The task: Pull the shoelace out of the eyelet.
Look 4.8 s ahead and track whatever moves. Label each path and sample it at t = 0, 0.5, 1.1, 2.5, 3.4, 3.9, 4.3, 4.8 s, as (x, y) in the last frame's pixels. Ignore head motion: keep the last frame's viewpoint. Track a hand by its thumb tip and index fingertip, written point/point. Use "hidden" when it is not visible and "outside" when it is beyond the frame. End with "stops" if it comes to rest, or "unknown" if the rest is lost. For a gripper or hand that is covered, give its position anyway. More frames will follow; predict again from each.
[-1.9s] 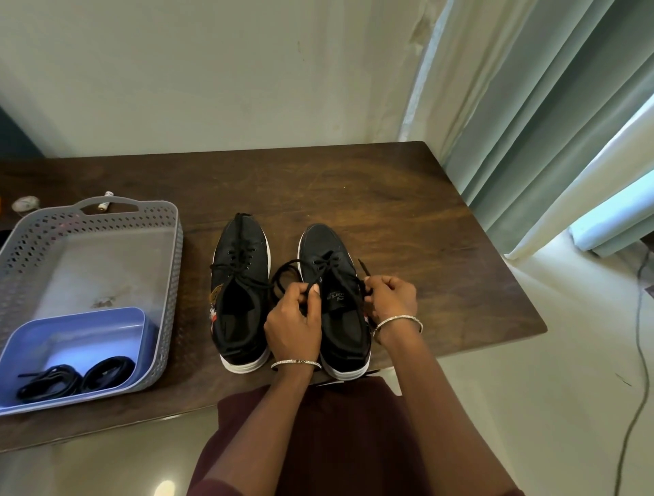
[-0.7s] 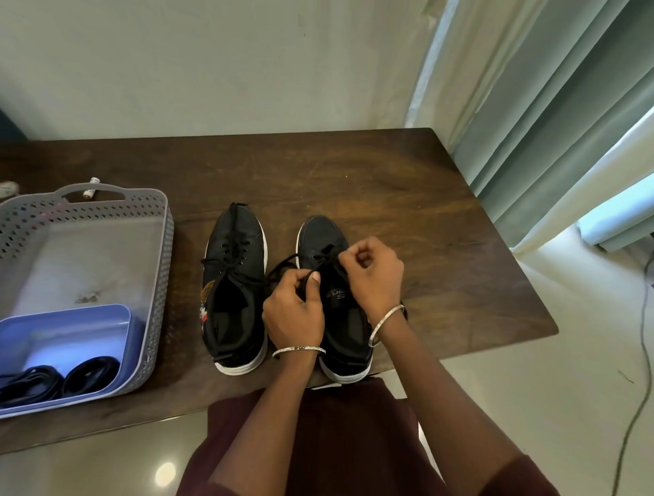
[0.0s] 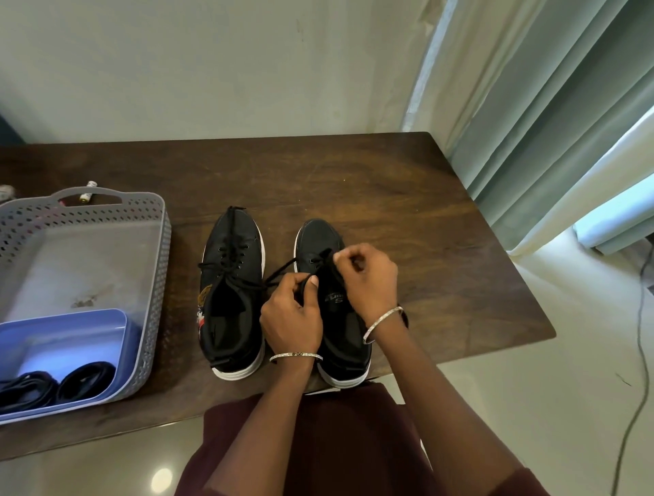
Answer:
black shoelace: (323, 264) (320, 265) (332, 266) (331, 264) (329, 263) (331, 261) (327, 261) (336, 268)
right hand: (340, 252)/(340, 259) (325, 269)/(323, 249) (358, 268)/(362, 267) (349, 259)/(350, 261) (341, 259)/(344, 260) (338, 269)/(345, 242) (321, 270)/(319, 265) (356, 268)/(371, 264)

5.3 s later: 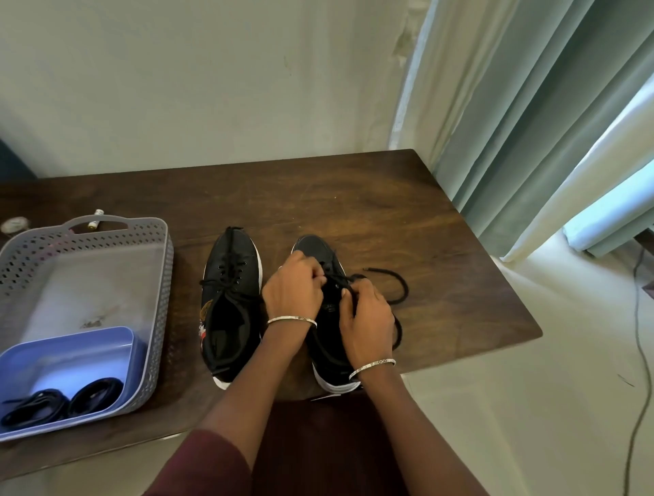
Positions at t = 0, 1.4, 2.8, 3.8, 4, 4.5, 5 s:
black shoelace: (339, 281) (341, 283) (331, 279) (327, 277) (336, 281) (320, 278) (328, 278)
left hand: (320, 274)/(320, 274) (328, 271)/(322, 268) (291, 262)/(294, 265) (303, 256)/(304, 254) (332, 275)/(322, 272) (282, 262)/(289, 265) (329, 282)/(319, 277)

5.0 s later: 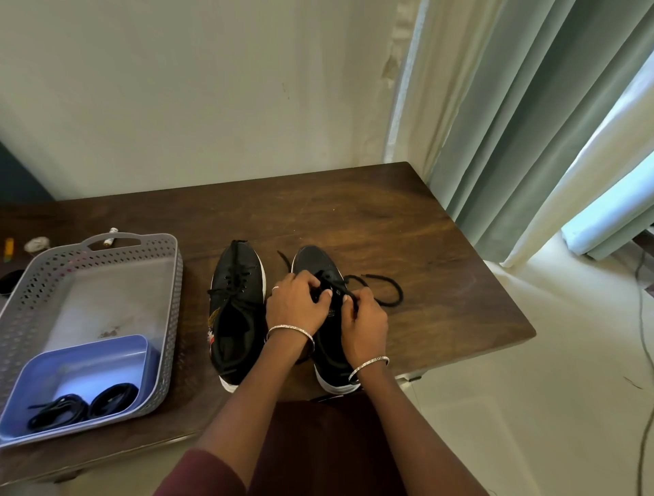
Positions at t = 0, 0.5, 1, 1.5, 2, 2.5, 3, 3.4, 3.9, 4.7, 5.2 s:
left hand: (328, 288)/(319, 284) (318, 275)/(316, 270) (296, 272)/(297, 278) (318, 271)/(319, 272) (309, 259)/(309, 249) (295, 257)/(304, 264) (318, 271)/(317, 273) (284, 260)/(292, 263) (308, 266)/(313, 270) (309, 266)/(314, 273) (309, 264)/(310, 255)

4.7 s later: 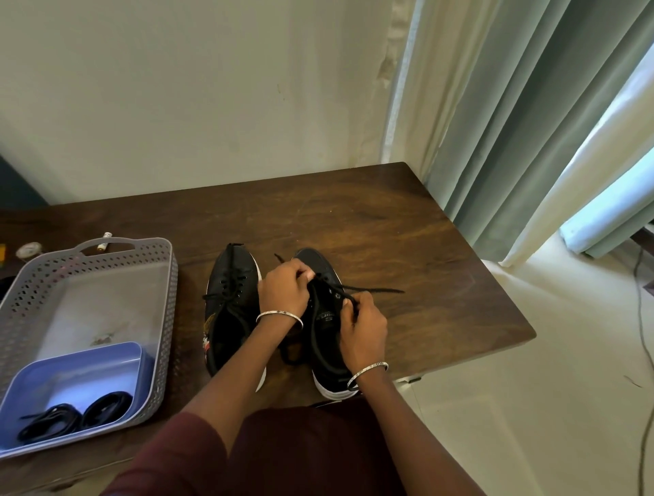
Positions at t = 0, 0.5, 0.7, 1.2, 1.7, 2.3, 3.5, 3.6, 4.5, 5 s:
black shoelace: (320, 283) (317, 284) (319, 285) (306, 286) (316, 287) (301, 289) (307, 284) (307, 282) (298, 286) (306, 284)
left hand: (306, 270)/(311, 277) (306, 268)/(306, 259) (309, 273)/(313, 275) (282, 264)/(281, 256) (311, 272)/(308, 275) (283, 283)/(271, 273) (289, 306)/(295, 314) stops
right hand: (349, 300)/(348, 306) (349, 301)/(347, 307) (348, 300)/(347, 307) (349, 301)/(347, 307) (347, 300)/(347, 308) (349, 301)/(346, 307) (331, 272)/(335, 281) (326, 270)/(340, 264) (315, 277)/(325, 259) (347, 271)/(343, 277)

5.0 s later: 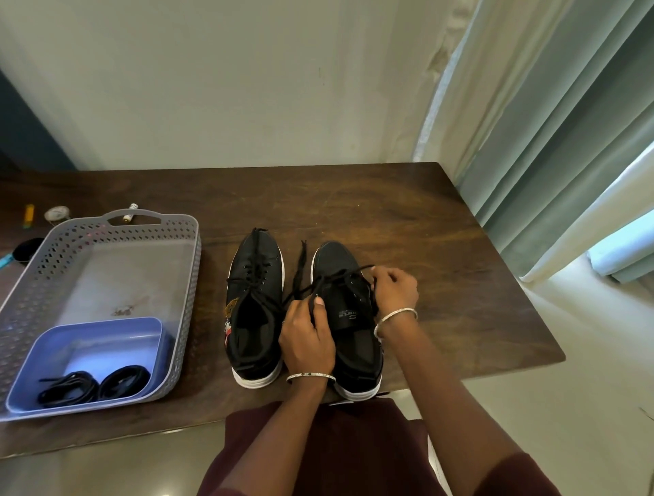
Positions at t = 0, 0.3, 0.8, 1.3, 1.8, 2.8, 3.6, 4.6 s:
black shoelace: (333, 279) (335, 279) (343, 278) (326, 282) (341, 279) (347, 279) (371, 292) (368, 289)
left hand: (315, 298)/(320, 307) (317, 298)/(320, 303) (316, 297)/(320, 303) (316, 298)/(320, 302) (316, 299)/(320, 304) (321, 297)/(318, 288) (345, 312)/(348, 295) (342, 307)/(346, 297)
right hand: (376, 270)/(371, 276) (355, 269)/(365, 255) (373, 270)/(370, 275) (328, 283)/(330, 279) (359, 274)/(373, 264) (362, 270)/(364, 267) (396, 277)/(393, 274) (383, 273)/(384, 268)

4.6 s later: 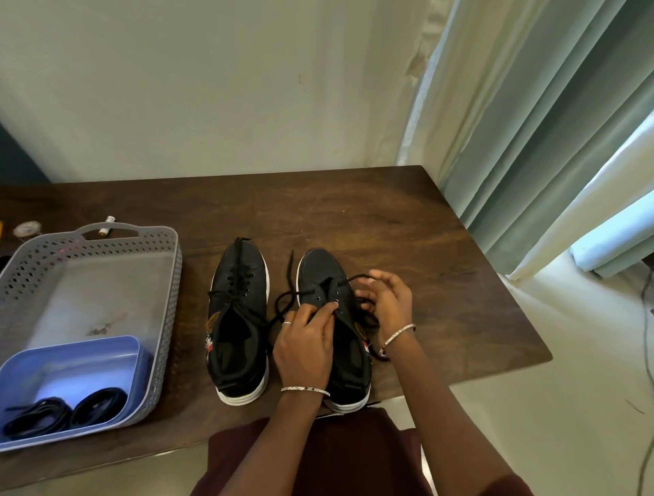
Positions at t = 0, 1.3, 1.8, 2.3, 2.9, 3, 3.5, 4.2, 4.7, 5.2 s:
black shoelace: (354, 297) (354, 296) (354, 287) (369, 300) (346, 289) (345, 290) (362, 291) (357, 286) (365, 299) (349, 296)
right hand: (369, 279)/(370, 274) (372, 273)/(367, 273) (339, 283)/(341, 268) (378, 270)/(375, 271) (342, 286)/(344, 281) (348, 282)/(346, 282) (358, 289)/(359, 270) (351, 288)/(354, 260) (380, 281)/(376, 281) (349, 282)/(348, 283)

